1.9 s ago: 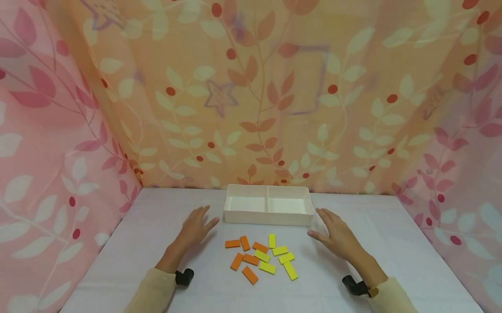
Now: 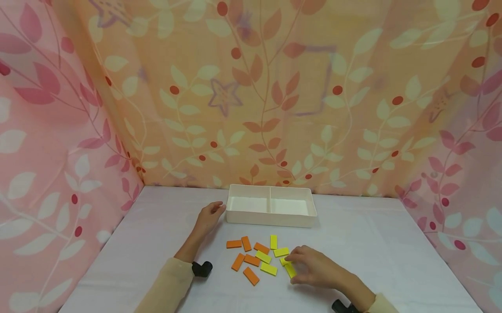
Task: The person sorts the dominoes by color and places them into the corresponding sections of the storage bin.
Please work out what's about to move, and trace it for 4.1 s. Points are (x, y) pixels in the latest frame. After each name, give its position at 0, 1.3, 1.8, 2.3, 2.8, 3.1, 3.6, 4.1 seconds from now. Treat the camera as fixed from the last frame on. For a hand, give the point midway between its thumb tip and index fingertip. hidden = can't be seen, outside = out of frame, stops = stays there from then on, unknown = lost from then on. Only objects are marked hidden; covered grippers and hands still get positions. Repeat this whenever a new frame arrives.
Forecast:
yellow domino: (291, 271) (292, 274) (292, 274) (291, 275) (290, 275) (290, 273) (287, 258) (287, 240)
right hand: (286, 275) (289, 281) (289, 281) (288, 281) (287, 281) (286, 279) (284, 263) (284, 245)

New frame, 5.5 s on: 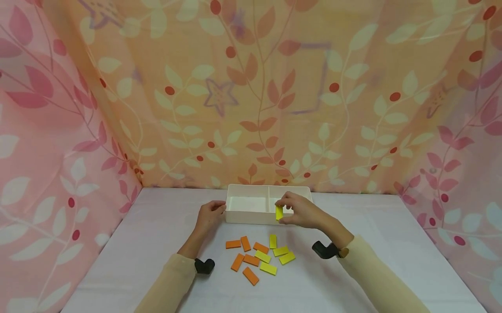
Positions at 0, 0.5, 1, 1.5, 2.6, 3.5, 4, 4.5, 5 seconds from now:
yellow domino: (279, 212) (274, 200) (265, 196) (256, 195) (238, 201) (230, 206) stops
right hand: (277, 216) (271, 204) (263, 199) (252, 199) (235, 203) (229, 206) (233, 206) (232, 203) (237, 201)

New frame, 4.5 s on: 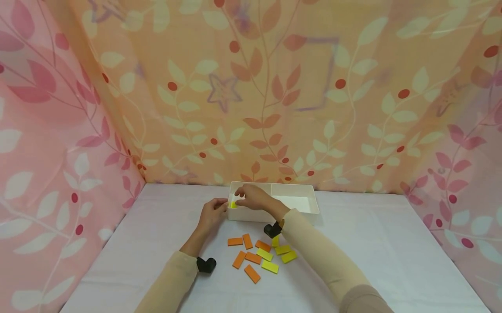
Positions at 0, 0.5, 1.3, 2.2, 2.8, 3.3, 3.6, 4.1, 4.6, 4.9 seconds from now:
right hand: (234, 201) (240, 198) (255, 216) (269, 239) (272, 244) stops

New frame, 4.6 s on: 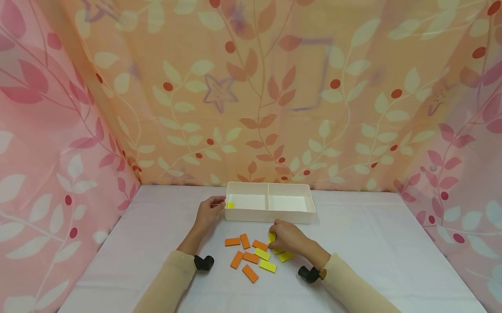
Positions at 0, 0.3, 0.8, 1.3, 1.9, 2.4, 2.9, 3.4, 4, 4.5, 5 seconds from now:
yellow domino: (272, 237) (272, 238) (272, 237) (272, 237) (272, 236) (272, 234) (273, 225) (273, 218) (269, 210) (264, 203) (258, 196)
right hand: (267, 243) (267, 244) (267, 243) (267, 243) (268, 243) (268, 239) (270, 230) (269, 222) (266, 214) (260, 206) (254, 200)

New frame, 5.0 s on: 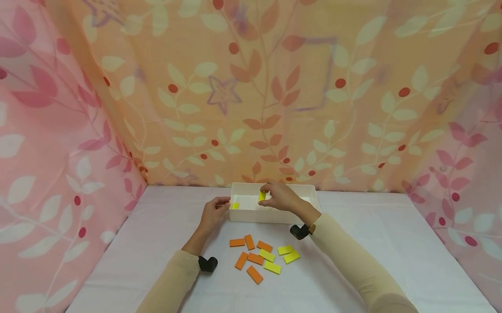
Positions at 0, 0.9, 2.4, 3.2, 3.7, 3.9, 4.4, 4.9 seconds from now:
yellow domino: (262, 197) (246, 198) (241, 205) stops
right hand: (258, 201) (242, 201) (242, 202) (259, 215) (271, 228) (277, 233) (284, 247) (291, 257)

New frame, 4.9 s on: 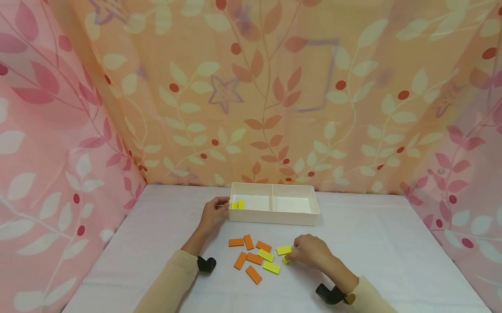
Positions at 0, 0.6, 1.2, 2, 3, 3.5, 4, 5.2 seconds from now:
yellow domino: (287, 259) (290, 255) (292, 254) (295, 255) (296, 242) (298, 233) (297, 224) (283, 202)
right hand: (291, 257) (290, 262) (291, 262) (295, 260) (295, 247) (295, 238) (295, 228) (280, 204)

